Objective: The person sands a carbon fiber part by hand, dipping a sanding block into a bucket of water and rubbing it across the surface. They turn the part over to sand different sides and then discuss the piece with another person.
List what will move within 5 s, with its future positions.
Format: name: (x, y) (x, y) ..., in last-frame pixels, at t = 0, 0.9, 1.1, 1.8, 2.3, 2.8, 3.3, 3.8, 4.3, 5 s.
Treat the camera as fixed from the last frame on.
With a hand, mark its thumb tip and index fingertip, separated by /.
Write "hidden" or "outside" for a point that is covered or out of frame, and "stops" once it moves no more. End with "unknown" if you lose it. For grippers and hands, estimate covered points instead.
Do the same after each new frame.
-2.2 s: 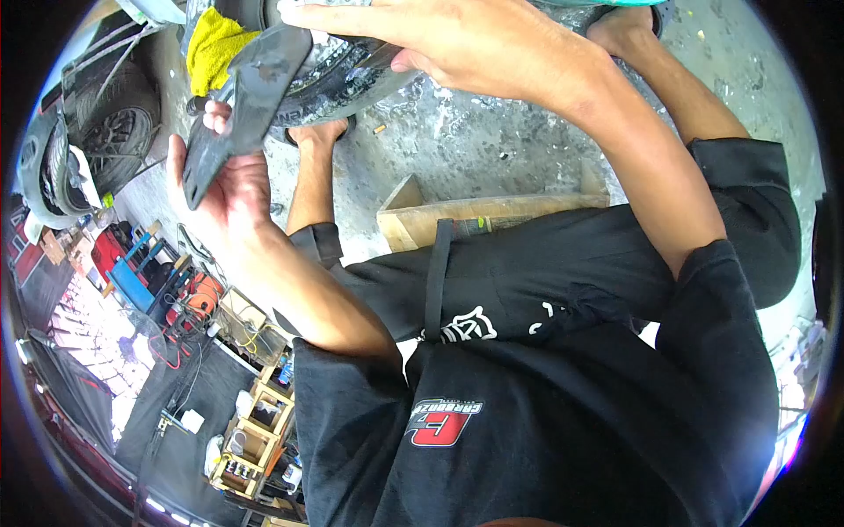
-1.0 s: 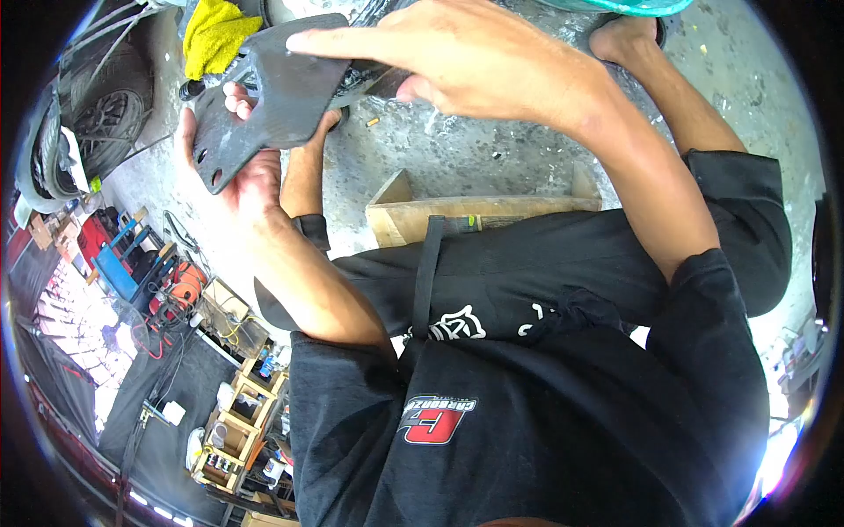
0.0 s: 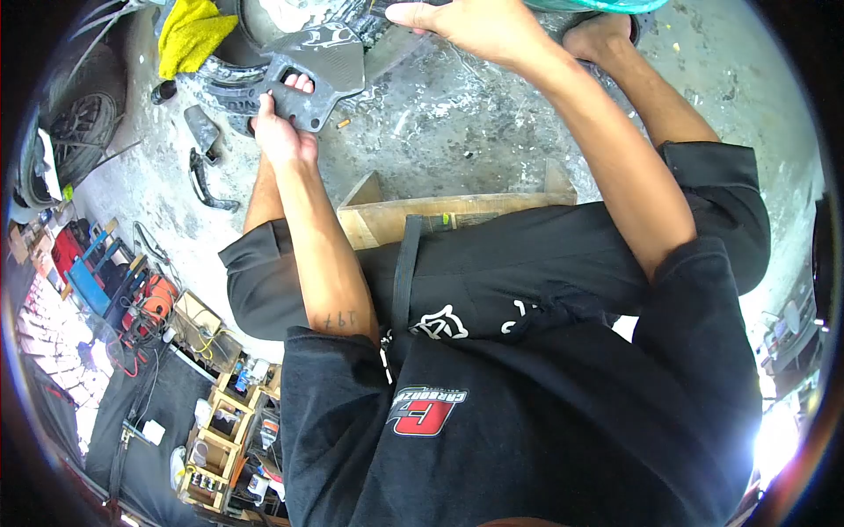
carbon fiber plate with holes: (314, 74) (330, 73) (331, 74) (335, 80) (334, 78) (333, 76) (335, 76) (328, 84) (333, 76) (336, 82)
black sandpaper sheet: (393, 40) (364, 49) (369, 56) (352, 52) (366, 70) (355, 56) (352, 67) (327, 59) (343, 61) (342, 71)
left hand: (259, 96)/(282, 76) (306, 26)/(286, 37) (306, 26)/(288, 35) (305, 24)/(283, 40) (304, 24)/(276, 40) (303, 18)/(279, 37) (301, 20)/(278, 31) (306, 21)/(287, 40) (289, 17)/(281, 35) (296, 20)/(289, 38)
right hand: (395, 13)/(401, 1) (363, 88)/(348, 67) (387, 94)/(355, 70) (364, 81)/(344, 61) (380, 90)/(356, 67) (368, 87)/(350, 65) (372, 90)/(356, 71) (356, 75)/(341, 61) (364, 81)/(354, 68) (375, 70)/(352, 59)

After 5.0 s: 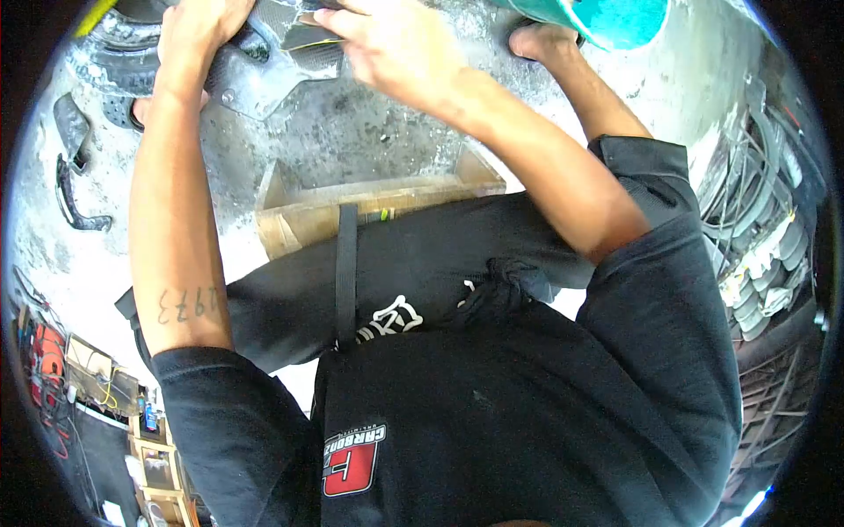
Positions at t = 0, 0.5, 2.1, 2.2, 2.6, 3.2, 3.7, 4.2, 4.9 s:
carbon fiber plate with holes: (270, 50) (270, 45) hidden (371, 38) (302, 48) (381, 47) (120, 62) (237, 77) (142, 88)
black sandpaper sheet: (311, 37) (319, 29) hidden hidden outside outside (530, 7) (517, 140) (558, 230)

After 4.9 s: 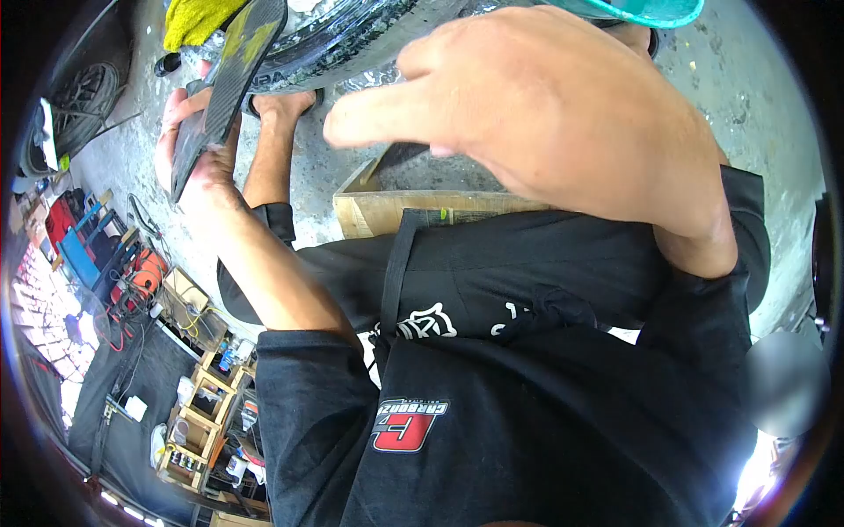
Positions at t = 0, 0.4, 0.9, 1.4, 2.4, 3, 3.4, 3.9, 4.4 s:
carbon fiber plate with holes: (227, 90) (241, 88) (250, 89) (250, 86) (327, 45) (345, 43) (361, 36) (361, 36) (353, 35)
black sandpaper sheet: (402, 155) (407, 69) (408, 53) (405, 41) (397, 12) stops
left hand: (175, 87)/(205, 61) (173, 94)/(215, 58) (181, 97)/(216, 69) (184, 103)/(216, 69) (259, 26)/(277, 19) (279, 21)/(292, 22) (286, 21)/(296, 19) (277, 21)/(293, 18) (287, 16)/(296, 21)
right hand: (416, 140)/(371, 52) (469, 76)/(445, 49) (482, 66)/(459, 57) (464, 57)/(465, 45) (410, 17)/(409, 2) (396, 31)/(408, 27) (388, 22)/(407, 18) (384, 24)/(407, 20) (395, 34)/(411, 32)

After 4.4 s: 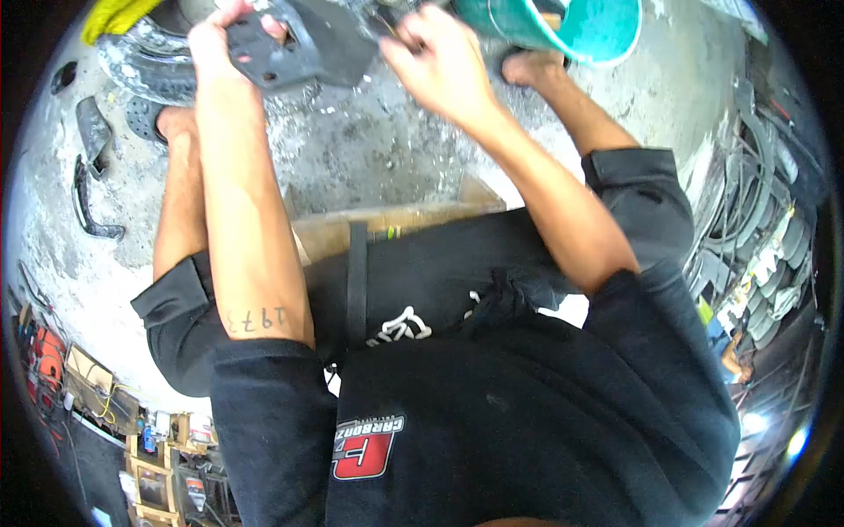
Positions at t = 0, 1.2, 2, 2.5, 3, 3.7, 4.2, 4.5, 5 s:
carbon fiber plate with holes: (301, 40) hidden hidden (321, 46) (242, 65) (271, 38) stops
black sandpaper sheet: (393, 24) hidden hidden (500, 22) (443, 57) (451, 53) (344, 43) (367, 92) (428, 138)
wooden sanding block: hidden hidden hidden hidden hidden hidden (549, 0) (549, 0) (506, 6)

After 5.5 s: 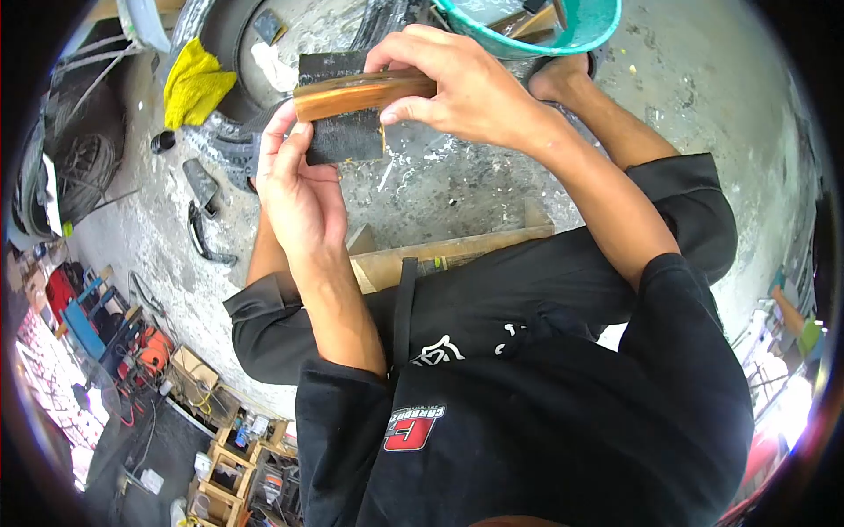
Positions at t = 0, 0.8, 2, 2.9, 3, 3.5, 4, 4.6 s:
carbon fiber plate with holes: (261, 128) (261, 128) (261, 128) (299, 138) (303, 137) (313, 141) (307, 149) (311, 149)
black sandpaper sheet: (340, 121) (334, 108) (331, 113) (350, 120) (325, 124) (327, 136) (293, 127) (313, 130)
wooden sanding block: (363, 94) (412, 141) (403, 164) (374, 116) (370, 119) (352, 134) hidden hidden
left hand: (295, 127)/(293, 102) (288, 125)/(271, 106) (291, 156)/(252, 139) (252, 110)/(240, 114) (267, 107)/(255, 119) (280, 109)/(271, 118) stops
right hand: (388, 113)/(371, 63) (347, 119)/(374, 141) (337, 151)/(364, 172) (352, 137)/(329, 106) (336, 137)/(314, 113) (336, 140)/(295, 127) (299, 131)/(282, 120) (316, 136)/(298, 121)

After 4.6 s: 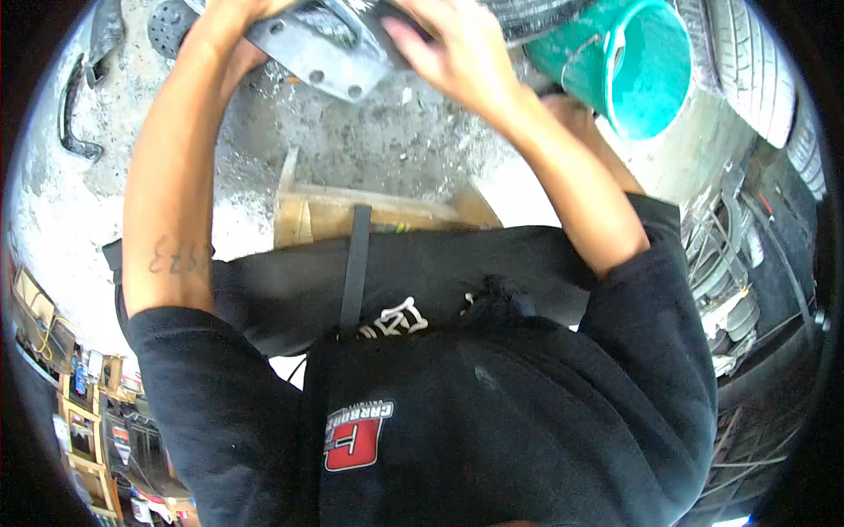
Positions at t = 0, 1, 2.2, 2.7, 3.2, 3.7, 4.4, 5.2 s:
carbon fiber plate with holes: (327, 34) (340, 26) (329, 34) (351, 31) (372, 29) hidden hidden hidden
black sandpaper sheet: (393, 26) (431, 65) (421, 47) (401, 4) (439, 75) (457, 48) (479, 16) hidden
right hand: (388, 35)/outside (412, 66)/(401, 27) (406, 44)/(395, 8) (400, 23)/outside (436, 81)/(428, 40) (592, 65)/(601, 56) (482, 36)/(482, 6) (471, 17)/outside

